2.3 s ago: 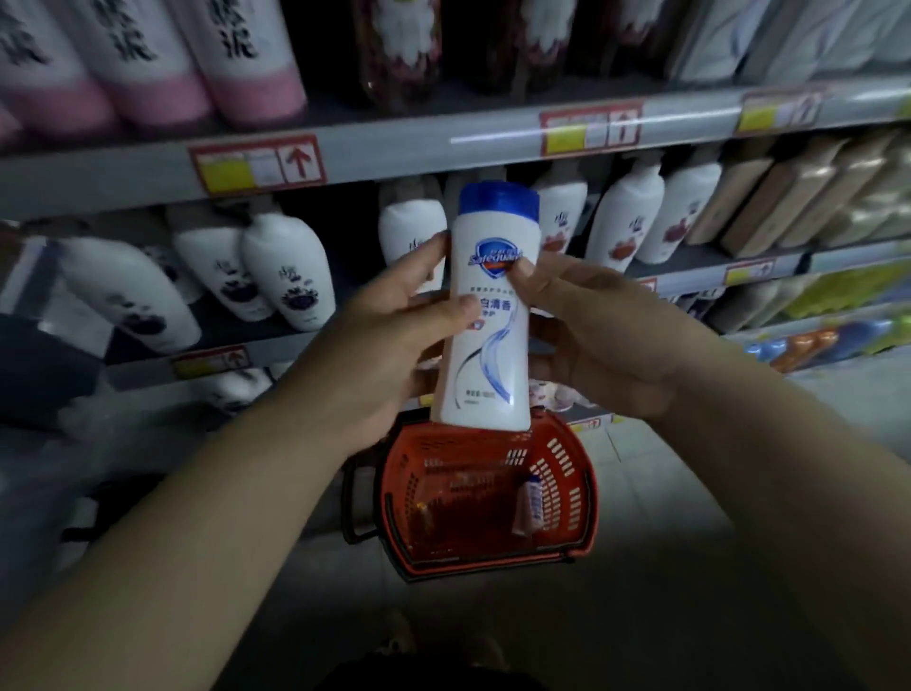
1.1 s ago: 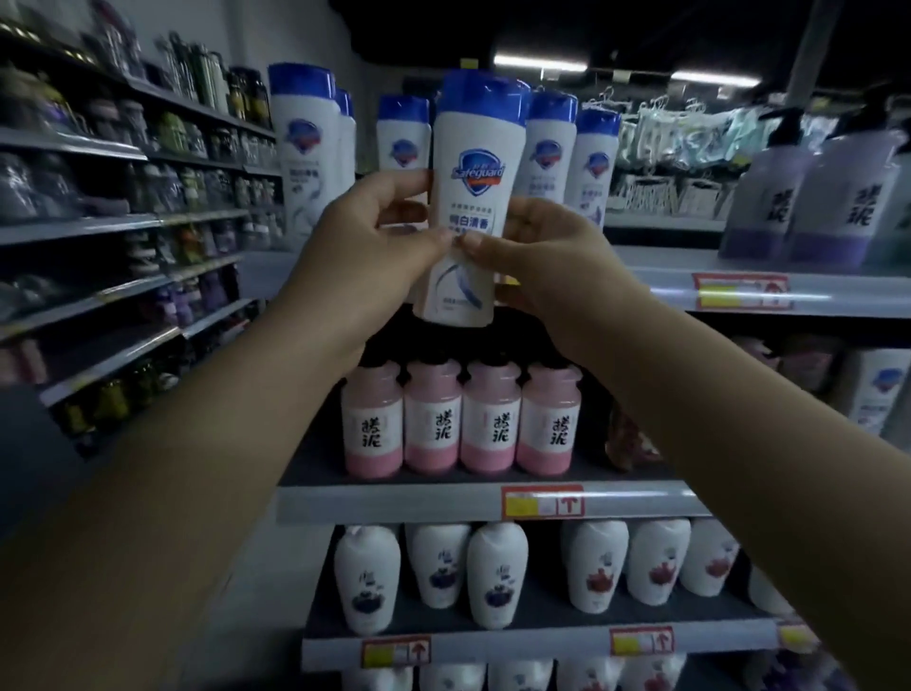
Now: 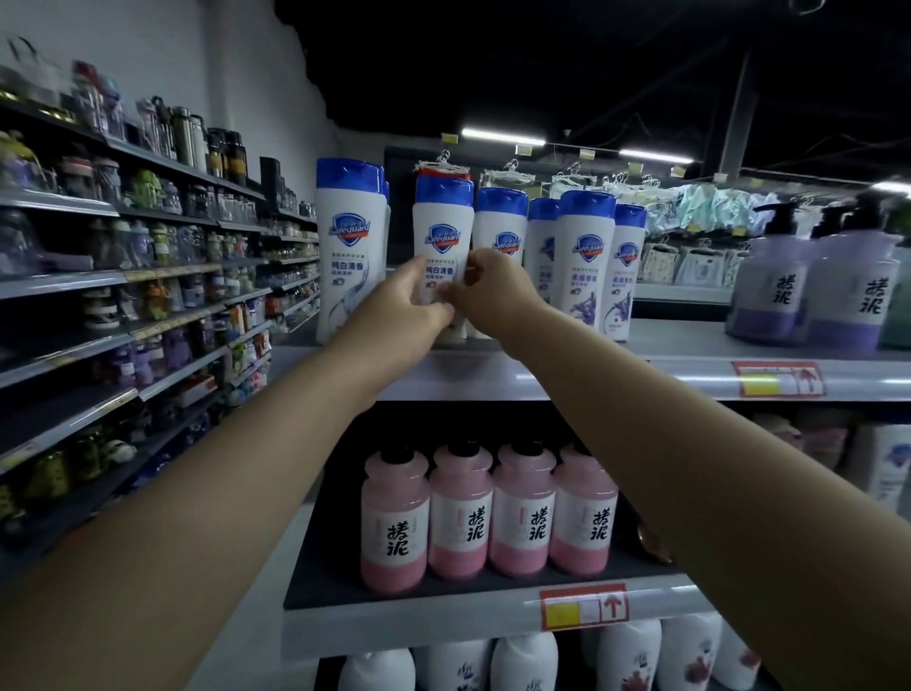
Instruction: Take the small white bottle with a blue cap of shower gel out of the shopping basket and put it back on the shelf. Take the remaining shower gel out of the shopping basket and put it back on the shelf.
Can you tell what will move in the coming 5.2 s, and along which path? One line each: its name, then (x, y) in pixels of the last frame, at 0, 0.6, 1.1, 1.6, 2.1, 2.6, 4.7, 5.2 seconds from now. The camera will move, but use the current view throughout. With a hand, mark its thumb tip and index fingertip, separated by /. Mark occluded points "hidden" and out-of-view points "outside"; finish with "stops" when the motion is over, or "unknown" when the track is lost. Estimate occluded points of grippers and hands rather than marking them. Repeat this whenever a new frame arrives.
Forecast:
left hand: (454, 306)/(443, 253) (477, 285)/(455, 247) (635, 301)/(595, 266) (820, 476)/(752, 417) (883, 658)/(815, 593) outside outside outside
right hand: (436, 286)/(443, 274) (499, 260)/(500, 248) (660, 296)/(626, 289) (851, 481)/(788, 452) outside/(874, 646) outside outside outside

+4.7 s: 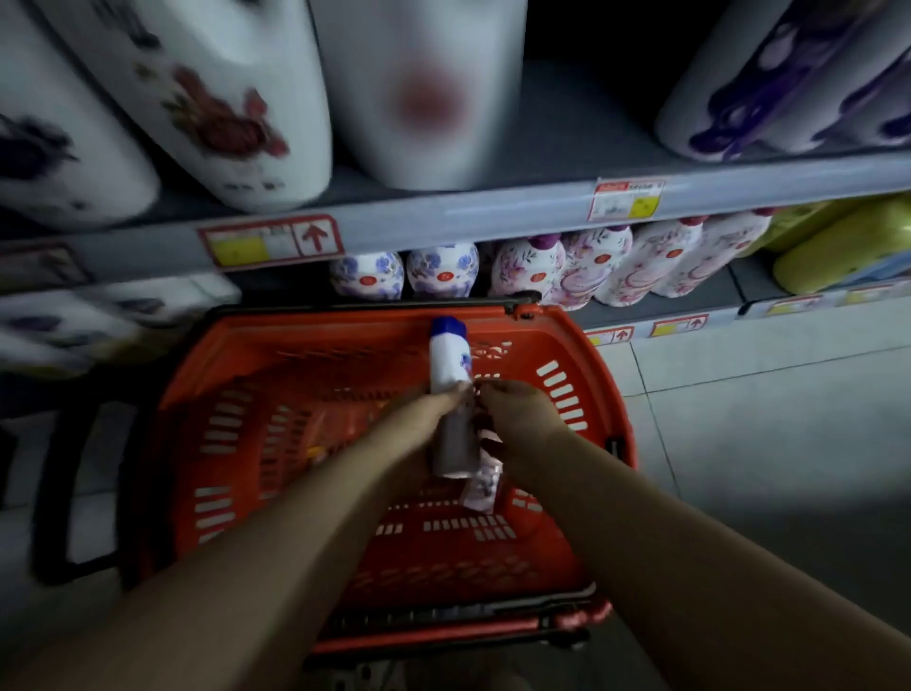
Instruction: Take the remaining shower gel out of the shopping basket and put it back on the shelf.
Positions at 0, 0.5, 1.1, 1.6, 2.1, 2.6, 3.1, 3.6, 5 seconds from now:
white Safeguard bottle with lavender print: (453, 396) (370, 246) hidden hidden hidden hidden hidden hidden hidden
left hand: (470, 387)/(482, 392) (333, 208)/(413, 191) unknown
right hand: (476, 391)/(456, 386) (414, 243)/(328, 251) unknown

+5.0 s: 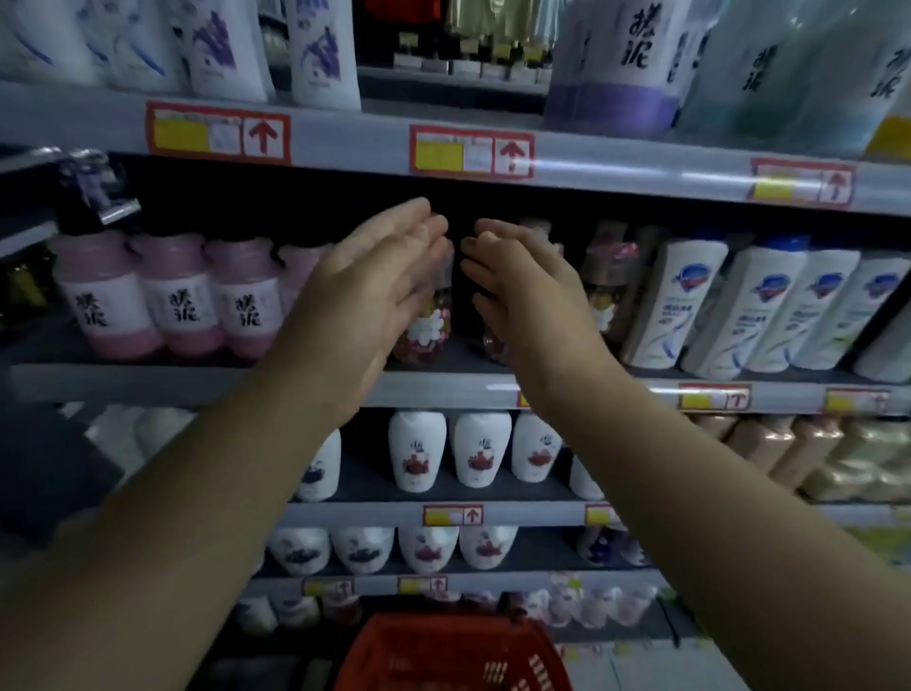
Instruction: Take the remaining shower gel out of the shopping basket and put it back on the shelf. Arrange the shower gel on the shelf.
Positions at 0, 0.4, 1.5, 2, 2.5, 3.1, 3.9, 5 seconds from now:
white Safeguard bottle with lavender print: outside outside outside outside outside (477, 661) (525, 558) (491, 109)
left hand: (413, 228)/(427, 195) (483, 391)/(490, 360) (485, 653)/(490, 639) unknown
right hand: (475, 237)/(467, 219) (513, 395)/(506, 375) (501, 671)/(496, 671) outside outside (479, 648)/(477, 643) (524, 528)/(514, 516) (505, 97)/(486, 85)

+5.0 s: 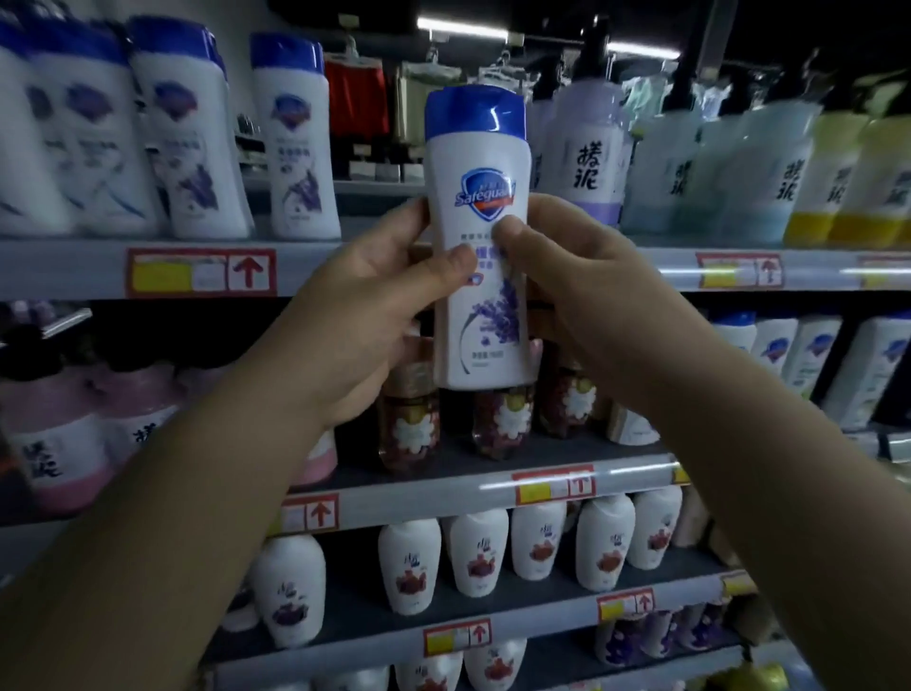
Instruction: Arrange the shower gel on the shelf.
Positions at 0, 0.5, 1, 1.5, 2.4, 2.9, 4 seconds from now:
white Safeguard bottle with blue swirl: (20, 135) (20, 135) (20, 135) (20, 135) (20, 135) (20, 135) outside
white Safeguard bottle with lavender print: (481, 238) (384, 86) (373, 138) (375, 141) (387, 143) stops
left hand: (472, 260)/(483, 199) (382, 105)/(361, 74) (360, 173)/(378, 117) (349, 175)/(363, 127) outside outside outside
right hand: (492, 226)/(469, 212) (382, 99)/(389, 83) (375, 141)/(377, 132) (376, 144)/(389, 137) (50, 91)/(118, 91) outside outside

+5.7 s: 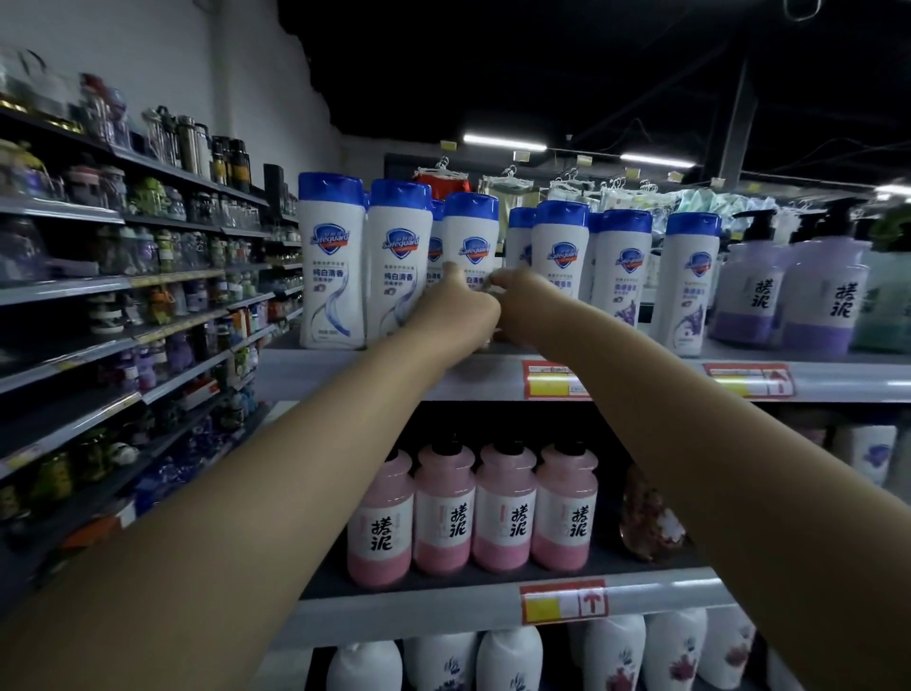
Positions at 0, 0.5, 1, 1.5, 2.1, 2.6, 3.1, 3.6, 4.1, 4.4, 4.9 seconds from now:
white Safeguard bottle with blue swirl: (332, 261) (332, 261) (332, 261) (335, 257) (358, 258) (352, 263) stops
left hand: (481, 312)/(472, 284) (477, 327)/(472, 275) (428, 308)/(434, 264) (371, 325)/(324, 248) (380, 327)/(354, 256) (415, 309)/(384, 231) (572, 330)/(555, 269) (580, 324)/(571, 279) (584, 324)/(575, 274) (585, 321)/(568, 275) (576, 318)/(553, 269)
right hand: (487, 310)/(484, 301) (478, 313)/(467, 295) (444, 298)/(468, 299) (447, 303)/(474, 287) (467, 308)/(492, 282) (486, 281)/(510, 258) (572, 288)/(597, 266) (562, 317)/(563, 295) (574, 312)/(568, 294) (620, 300)/(641, 270) (596, 308)/(628, 288)

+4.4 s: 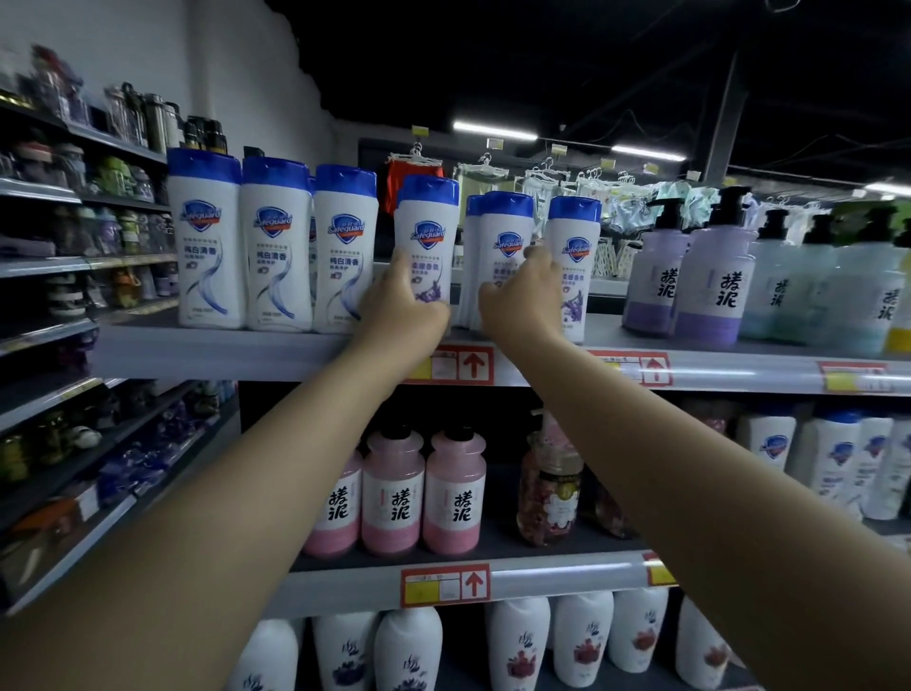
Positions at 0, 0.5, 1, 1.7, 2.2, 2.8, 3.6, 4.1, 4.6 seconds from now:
white Safeguard bottle with lavender print: (571, 266) (571, 266) (571, 266) (571, 266) (568, 267) (548, 264) (554, 267) (554, 267) hidden
left hand: (439, 303)/(431, 256) (437, 300)/(423, 251) (435, 280)/(421, 255) (443, 278)/(418, 212) (488, 307)/(480, 239) (496, 317)/(488, 250) (533, 365)/(516, 323) (551, 462)/(541, 432) (564, 482)/(548, 451)
right hand: (491, 284)/(518, 254) (475, 293)/(512, 272) (464, 285)/(496, 276) (510, 261)/(535, 247) (540, 288)/(570, 275) (522, 292)/(534, 284) (549, 351)/(572, 329) (587, 446)/(595, 433) (564, 477)/(570, 465)

